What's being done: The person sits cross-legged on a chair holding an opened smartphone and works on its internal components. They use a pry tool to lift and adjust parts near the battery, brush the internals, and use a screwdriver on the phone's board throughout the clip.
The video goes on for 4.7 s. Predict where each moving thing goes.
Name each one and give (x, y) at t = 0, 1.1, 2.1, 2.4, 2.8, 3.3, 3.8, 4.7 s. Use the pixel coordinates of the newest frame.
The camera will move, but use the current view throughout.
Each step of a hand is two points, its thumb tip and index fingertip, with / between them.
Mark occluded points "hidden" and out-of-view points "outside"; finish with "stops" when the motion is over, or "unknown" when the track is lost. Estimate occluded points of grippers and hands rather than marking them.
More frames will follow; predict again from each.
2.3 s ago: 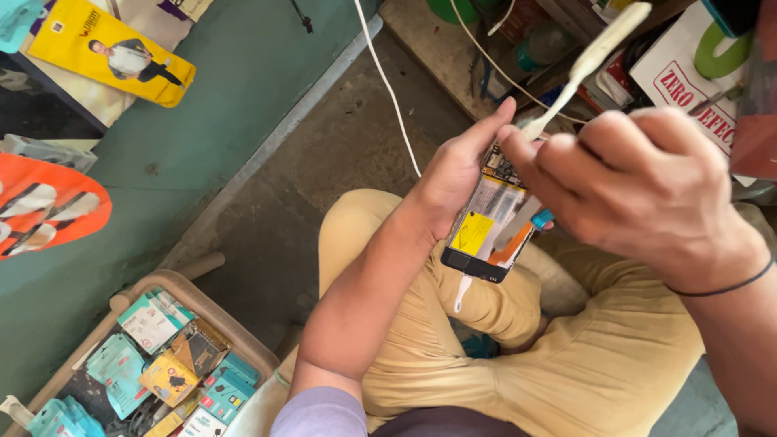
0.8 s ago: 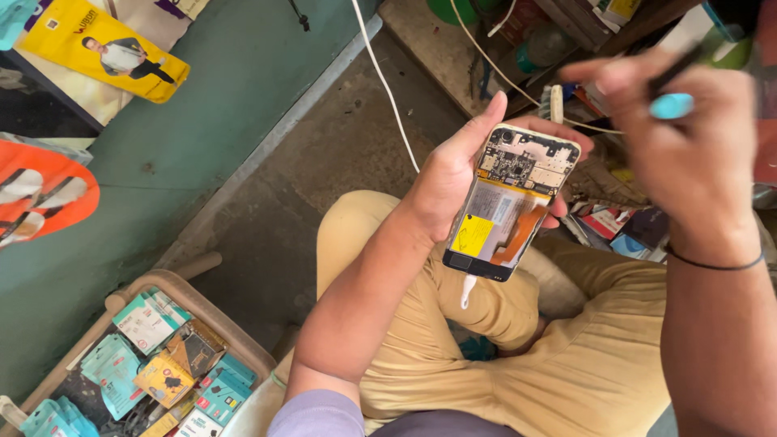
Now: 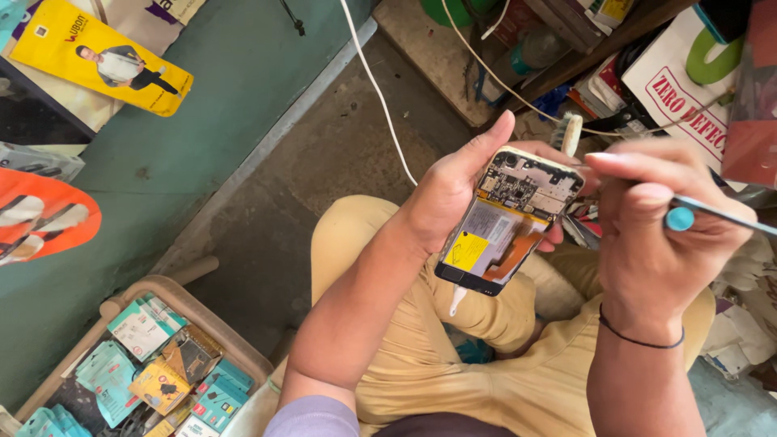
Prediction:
opened smartphone: (509, 220) (507, 219) (504, 214) (503, 214) (502, 210) stops
cream toothbrush: (569, 136) (566, 137) (561, 134) (562, 135) (556, 128) (555, 123) (556, 122) hidden
curved metal tweezers (pry tool): (702, 209) (667, 196) (652, 188) (651, 187) (650, 165) (640, 176) (633, 190) (620, 130)
small blue screwdriver: (679, 218) (663, 211) (654, 210) (652, 209) (646, 190) (631, 197) (621, 208) (617, 150)
left hand: (498, 114)/(571, 172) (497, 118)/(562, 176) (499, 125)/(560, 178) (498, 127)/(556, 177) (490, 119)/(554, 164) (489, 119)/(550, 171) (493, 118)/(557, 170) (501, 116)/(550, 153)
right hand: (639, 184)/(609, 160) (589, 175)/(596, 154) (591, 175)/(591, 165) (580, 172)/(583, 162) (573, 159)/(577, 148) (559, 165)/(566, 150) (548, 165)/(556, 154) (525, 134)/(541, 121)

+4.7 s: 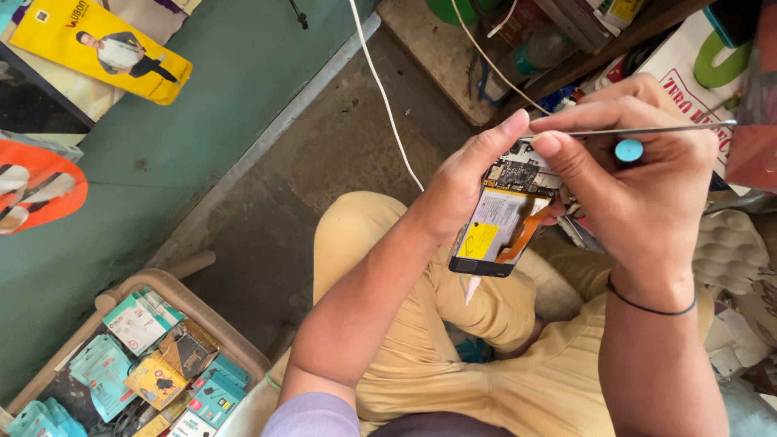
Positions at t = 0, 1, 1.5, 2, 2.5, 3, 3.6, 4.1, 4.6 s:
opened smartphone: (507, 206) (511, 200) (516, 187) (515, 192) (524, 164) (510, 196) (509, 190) (471, 253) (507, 191)
cream toothbrush: hidden (553, 107) (548, 107) (552, 105) (548, 107) (545, 103) stops
curved metal tweezers (pry tool): (631, 131) (563, 172) (487, 204) (504, 197) (455, 180) (509, 74) (532, 171) (533, 127) (533, 72)
small blue screwdriver: (628, 151) (661, 241) (656, 241) (648, 243) (605, 225) (596, 258) (589, 284) hidden hidden
left hand: (509, 115)/(558, 153) (493, 96)/(562, 141) (488, 100)/(558, 145) (496, 100)/(565, 137) (497, 101)/(559, 136) (486, 99)/(555, 131) (484, 91)/(550, 126) (474, 96)/(538, 121) (483, 97)/(552, 127)
right hand: (535, 133)/(551, 120) (570, 199)/(598, 180) (446, 236)/(475, 215) (493, 242)/(492, 217) (436, 201)/(429, 172) (507, 37)/(537, 34) (548, 213)/(559, 196) (431, 207)/(460, 180) (515, 16)/(519, 9)

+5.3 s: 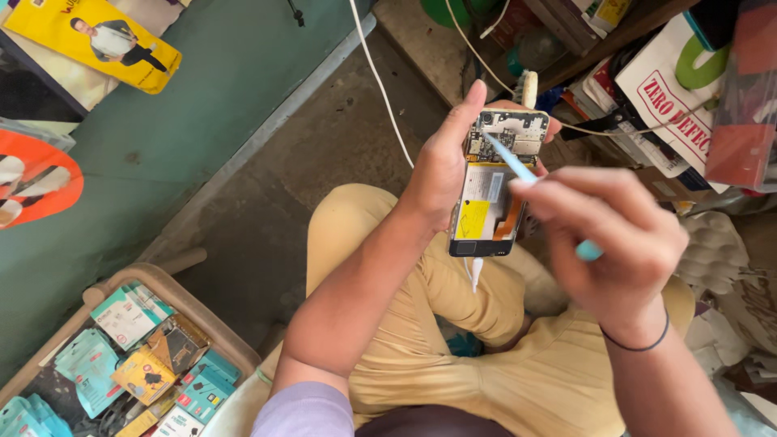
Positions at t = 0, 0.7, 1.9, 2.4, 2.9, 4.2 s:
opened smartphone: (497, 182) (492, 190) (480, 179) (482, 180) (479, 176) (487, 170)
cream toothbrush: (528, 91) (530, 103) (513, 75) (518, 76) (504, 77) (501, 73)
curved metal tweezers (pry tool): (517, 168) (501, 49) (536, 123) (561, 107) (528, 133) hidden
small blue screwdriver: (589, 250) hidden hidden hidden hidden (559, 256)
left hand: (470, 86)/(537, 115) (479, 100)/(541, 127) (439, 80)/(535, 103) (439, 79)/(539, 110) (434, 79)/(537, 96) (441, 77)/(532, 99)
right hand: (563, 207)/(534, 183) (529, 18)/outside (545, 155)/(571, 172) (562, 143)/(581, 164) (581, 151)/(575, 149) (557, 240)/(567, 214)

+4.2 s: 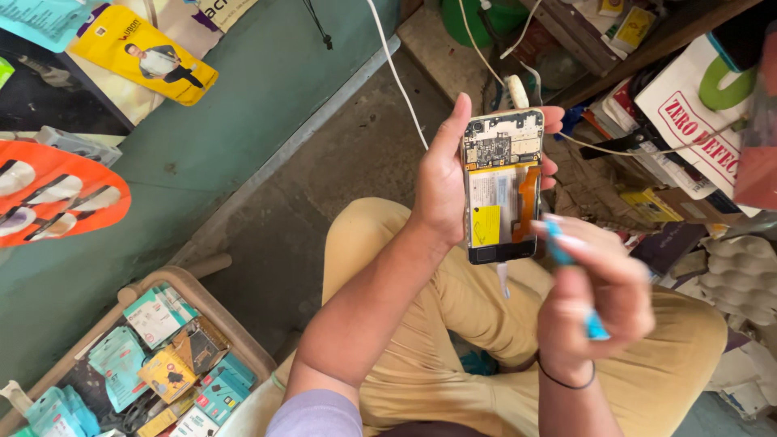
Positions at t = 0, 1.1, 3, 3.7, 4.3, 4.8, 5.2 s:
opened smartphone: (503, 187) (511, 193) (518, 199) (518, 200) (516, 197) (512, 196) (506, 197)
cream toothbrush: (517, 93) (533, 99) (554, 101) (555, 101) (550, 99) (542, 97) (536, 99)
curved metal tweezers (pry tool): hidden hidden (518, 247) (519, 246) (514, 244) (504, 237) (499, 234)
small blue screwdriver: (571, 274) (608, 210) (567, 356) (567, 351) (561, 342) (546, 335) (536, 329)
left hand: (458, 97)/(548, 118) (469, 103)/(558, 127) (474, 108)/(557, 143) (474, 108)/(555, 143) (471, 107)/(552, 140) (467, 106)/(553, 134) (463, 105)/(550, 134)
right hand: (569, 258)/(579, 232) (578, 183)/(588, 182) (522, 293)/(551, 322) (523, 283)/(552, 318) (524, 278)/(545, 310) (510, 285)/(527, 303) (508, 279)/(520, 296)

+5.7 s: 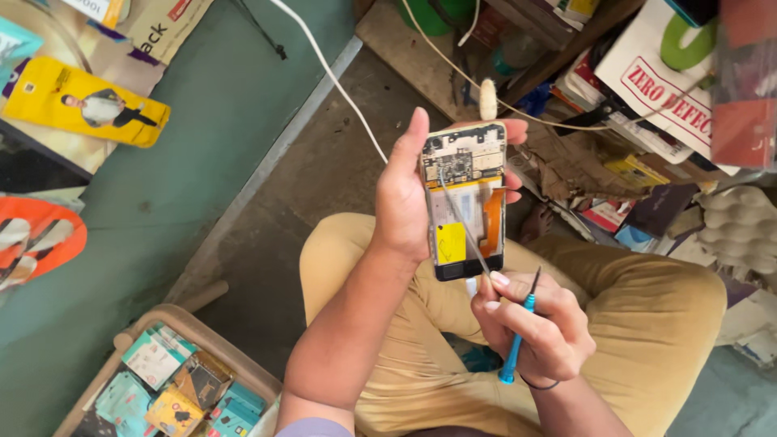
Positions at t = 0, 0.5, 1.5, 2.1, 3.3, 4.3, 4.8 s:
cream toothbrush: (488, 101) (485, 106) (487, 107) (491, 107) (492, 106) (500, 107) (503, 107)
curved metal tweezers (pry tool): (467, 233) (480, 254) (478, 241) (495, 235) (509, 234) (450, 276) (450, 219)
small blue screwdriver: (521, 328) (529, 335) (523, 329) (549, 327) (579, 312) (541, 317) (521, 266)
left hand: (414, 112)/(504, 130) (409, 115)/(501, 136) (412, 117)/(502, 137) (416, 116)/(505, 136) (419, 114)/(509, 135) (426, 118)/(514, 138) (431, 119)/(514, 137)
right hand: (483, 286)/(499, 297) (486, 295)/(507, 301) (484, 289)/(505, 304) (504, 283)/(533, 303) (529, 276)/(562, 291) (518, 274)/(543, 295) (502, 232)/(512, 266)

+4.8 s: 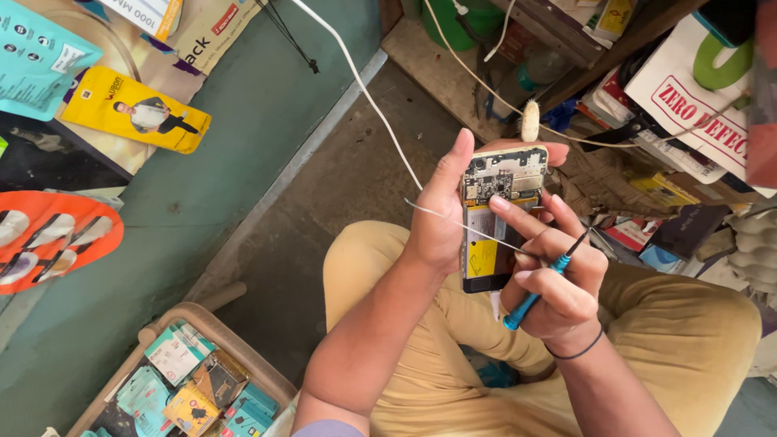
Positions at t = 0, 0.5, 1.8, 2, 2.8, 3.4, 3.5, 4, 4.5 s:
opened smartphone: (500, 216) (493, 212) (491, 207) (491, 208) (495, 211) (475, 198) (478, 195) (483, 200) (485, 199)
cream toothbrush: (531, 123) (518, 117) (510, 109) (510, 110) (515, 111) (489, 106) (487, 101) (495, 103) (495, 104)
curved metal tweezers (pry tool): (474, 231) (476, 214) (540, 219) (511, 222) (505, 197) (475, 176) (501, 166) (500, 180) (537, 146)
small blue screwdriver: (544, 282) (528, 265) (594, 288) (568, 289) (562, 262) (517, 236) (553, 227) (550, 242) (585, 217)
left hand: (457, 133)/(540, 152) (451, 128)/(530, 146) (444, 121)/(524, 135) (444, 121)/(524, 135) (446, 124)/(525, 141) (429, 119)/(510, 125) (427, 114)/(507, 121) (429, 119)/(513, 125) (434, 117)/(516, 129)
right hand: (526, 246)/(535, 281) (512, 235)/(519, 258) (562, 247)/(590, 265) (547, 241)/(563, 267) (540, 223)/(554, 246) (505, 210)/(510, 213) (525, 193)/(536, 196) (530, 205)/(540, 220) (537, 187)/(564, 190)

